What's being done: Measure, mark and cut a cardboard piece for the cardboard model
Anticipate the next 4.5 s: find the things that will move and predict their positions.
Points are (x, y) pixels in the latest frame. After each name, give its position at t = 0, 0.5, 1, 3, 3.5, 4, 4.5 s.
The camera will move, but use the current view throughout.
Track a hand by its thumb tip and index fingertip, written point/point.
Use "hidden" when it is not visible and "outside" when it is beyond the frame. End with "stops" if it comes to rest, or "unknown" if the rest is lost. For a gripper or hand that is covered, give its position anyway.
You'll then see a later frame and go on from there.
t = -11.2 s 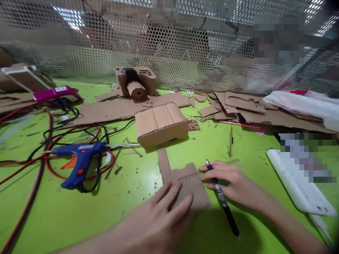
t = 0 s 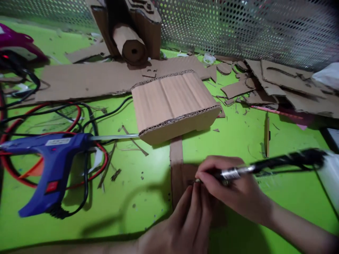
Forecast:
clear plastic ruler: (236, 185) (233, 182) (234, 183) hidden (234, 186) (232, 186) (240, 196)
black pen: (261, 167) (243, 160) (241, 159) (275, 158) (281, 183) (287, 213) (295, 244)
flat L-shaped cardboard piece: (190, 185) (188, 184) (188, 185) hidden (195, 184) (195, 182) (193, 192)
left hand: (197, 227)/(210, 199) (206, 222)/(213, 197) (204, 219)/(214, 197) unknown
right hand: (202, 172)/(201, 186) (190, 170)/(196, 186) (189, 170)/(192, 184) (216, 165)/(226, 183) unknown

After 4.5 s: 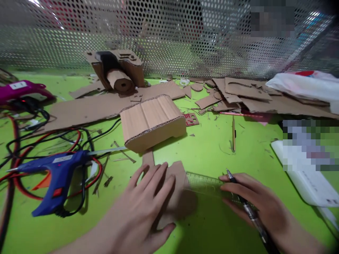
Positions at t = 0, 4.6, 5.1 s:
cardboard model body: (153, 123) (153, 123) (169, 133)
clear plastic ruler: (213, 185) (208, 163) (195, 163)
black pen: (251, 212) (227, 174) (238, 192)
flat L-shaped cardboard piece: (174, 187) (190, 195) (190, 195)
left hand: (171, 217)/(177, 178) (135, 160)/(132, 129) (168, 170)/(139, 125)
right hand: (233, 185)/(221, 194) (213, 166)/(207, 165) (213, 174)/(206, 173)

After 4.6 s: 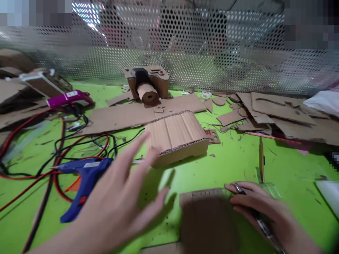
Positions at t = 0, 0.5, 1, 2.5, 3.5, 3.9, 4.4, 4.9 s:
cardboard model body: (176, 137) (190, 159) (195, 164) (194, 160) (200, 162) (197, 155) (206, 172) (214, 178)
clear plastic ruler: (232, 195) (219, 196) (212, 190) (249, 196) (222, 161) (227, 148) (229, 202) (242, 202)
black pen: (258, 219) outside (257, 243) outside (262, 191) (252, 185) (257, 232) (256, 247)
flat L-shaped cardboard piece: (204, 224) (204, 224) (204, 224) hidden (210, 253) stops
left hand: (155, 182)/(158, 149) (186, 196)/(163, 144) (169, 216)/(180, 192) unknown
right hand: (238, 201)/(231, 198) (242, 217)/(234, 216) (232, 207)/(220, 205) (278, 212)/(273, 202) (253, 163)/(230, 167) (245, 161)/(231, 160) (260, 202)/(237, 208) (254, 216)/(231, 216)

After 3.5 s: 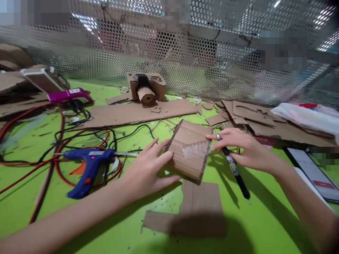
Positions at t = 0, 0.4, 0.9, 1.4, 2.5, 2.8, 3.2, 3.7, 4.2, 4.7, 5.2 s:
cardboard model body: (190, 150) (188, 145) (194, 156) (200, 160) stops
clear plastic ruler: (207, 148) (210, 139) (210, 174) (219, 175) (223, 176) (223, 174) (220, 172) (219, 171) (216, 171) stops
black pen: (233, 167) (228, 165) (228, 190) (227, 201) (234, 198) (240, 202) (237, 198) (238, 197) (239, 199) stops
left hand: (179, 174)/(172, 161) (168, 149)/(167, 144) (180, 177)/(175, 134) (180, 183)/(188, 165) (177, 183)/(196, 178) (175, 181)/(195, 176) (175, 179)/(195, 174) (174, 178)/(192, 172) (177, 179)/(191, 177) (177, 178)/(188, 178) (177, 178)/(190, 177)
right hand: (228, 148)/(212, 152) (223, 148)/(213, 148) (230, 172)/(215, 176) (226, 182)/(212, 185) (235, 181)/(224, 184) (241, 181)/(227, 187) (238, 177)/(226, 183) (239, 177)/(228, 183) (238, 177)/(228, 184) (237, 178)/(228, 186) (240, 178)/(228, 185)

